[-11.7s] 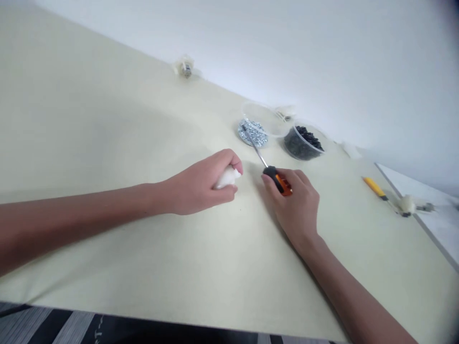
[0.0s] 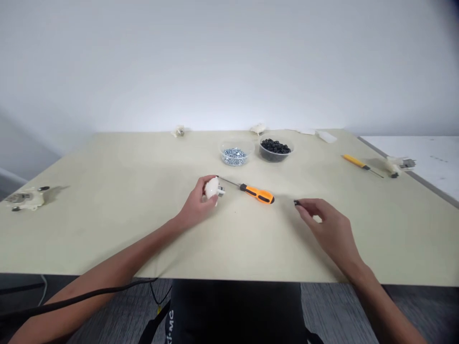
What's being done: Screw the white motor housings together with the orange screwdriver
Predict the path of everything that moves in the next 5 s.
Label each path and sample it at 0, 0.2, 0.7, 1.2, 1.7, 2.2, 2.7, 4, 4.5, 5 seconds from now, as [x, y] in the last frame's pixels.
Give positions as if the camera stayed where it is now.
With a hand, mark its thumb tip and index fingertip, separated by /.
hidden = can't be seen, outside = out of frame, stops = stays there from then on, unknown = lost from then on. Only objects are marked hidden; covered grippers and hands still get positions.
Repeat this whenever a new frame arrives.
white motor housing: [213, 189] [223, 186] [224, 203] [225, 205] [225, 205] [222, 203] [214, 200] stops
small black rubber foot with screw: [297, 203] [269, 170] [239, 181] [233, 188] [233, 187] [230, 189] [228, 189] [227, 188] [225, 194] [225, 195]
left hand: [218, 195]/[216, 179] [222, 186]/[226, 174] [224, 195]/[233, 192] [227, 198]/[233, 197] [228, 199]/[232, 197] [225, 194]/[225, 199] [228, 192]/[225, 192] [226, 194]/[224, 187] [225, 199]/[219, 193] [223, 200]/[223, 194]
right hand: [297, 207]/[297, 205] [268, 176]/[271, 176] [239, 186]/[235, 180] [232, 190]/[230, 186] [233, 190]/[232, 186] [231, 193]/[229, 187] [230, 193]/[232, 189] [231, 193]/[233, 190] [230, 197]/[230, 195] [230, 200]/[231, 195]

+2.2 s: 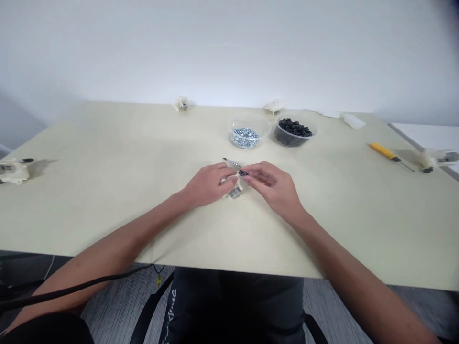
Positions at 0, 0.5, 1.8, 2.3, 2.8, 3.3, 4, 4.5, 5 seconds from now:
white motor housing: [234, 189] [225, 186] stops
small black rubber foot with screw: [243, 173] [241, 174] [241, 172] [238, 179] [239, 181] [238, 184] [240, 177] [242, 176] [237, 181]
left hand: [237, 179]/[235, 185] [241, 177]/[237, 177] [241, 179]/[238, 171] [237, 185]/[232, 178] [237, 186]/[238, 180] [235, 189]/[239, 185] [240, 185]/[238, 173] [237, 180]/[240, 174] [235, 186]/[237, 183]
right hand: [245, 178]/[242, 172] [245, 178]/[246, 174] [248, 179]/[249, 175] [244, 184]/[245, 180] [246, 186]/[247, 181] [246, 191]/[247, 187] [248, 185]/[248, 180] [247, 184]/[248, 178] [244, 188]/[244, 183]

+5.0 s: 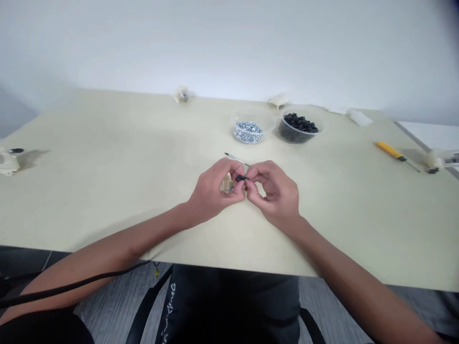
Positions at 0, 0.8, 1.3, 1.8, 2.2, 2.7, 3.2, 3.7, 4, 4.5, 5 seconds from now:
small black rubber foot with screw: [241, 178] [241, 175] [240, 175] [243, 172] [244, 174] [239, 166] [237, 167] [235, 164] [230, 158] [230, 155] [222, 151]
left hand: [238, 183]/[241, 180] [239, 184]/[240, 178] [239, 184]/[241, 178] [244, 177]/[240, 173] [250, 185]/[238, 175] [240, 170]/[240, 165] [238, 171]/[237, 166] [234, 165]/[234, 162] [232, 159]/[230, 159] [230, 153]/[229, 157] [224, 151]/[220, 152]
right hand: [248, 185]/[248, 180] [247, 181]/[249, 178] [246, 182]/[248, 178] [249, 173]/[253, 170] [248, 173]/[251, 171] [250, 166]/[248, 167] [232, 195]/[237, 180] [235, 194]/[232, 160] [235, 193]/[233, 153] [228, 205]/[226, 170] [234, 193]/[233, 169]

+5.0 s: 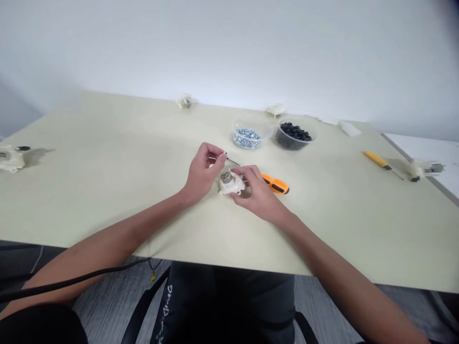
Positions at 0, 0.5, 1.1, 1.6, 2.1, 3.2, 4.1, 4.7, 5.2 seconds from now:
small black rubber foot with screw: [223, 155] [229, 157] [219, 182] [219, 179] [220, 178] [221, 176] stops
left hand: [225, 155]/[221, 156] [229, 160]/[225, 160] [220, 184]/[220, 183] [218, 178]/[216, 183] [219, 178]/[216, 182] [224, 180]/[223, 176] [224, 179]/[222, 176] [224, 177]/[221, 174] [223, 174]/[223, 175]
right hand: [233, 195]/[232, 172] [238, 189]/[241, 174] [235, 189]/[235, 176] [236, 184]/[235, 177] [236, 183]/[236, 175] [238, 177]/[237, 173] [253, 171]/[255, 161] [230, 180]/[223, 170] [228, 180]/[225, 172]

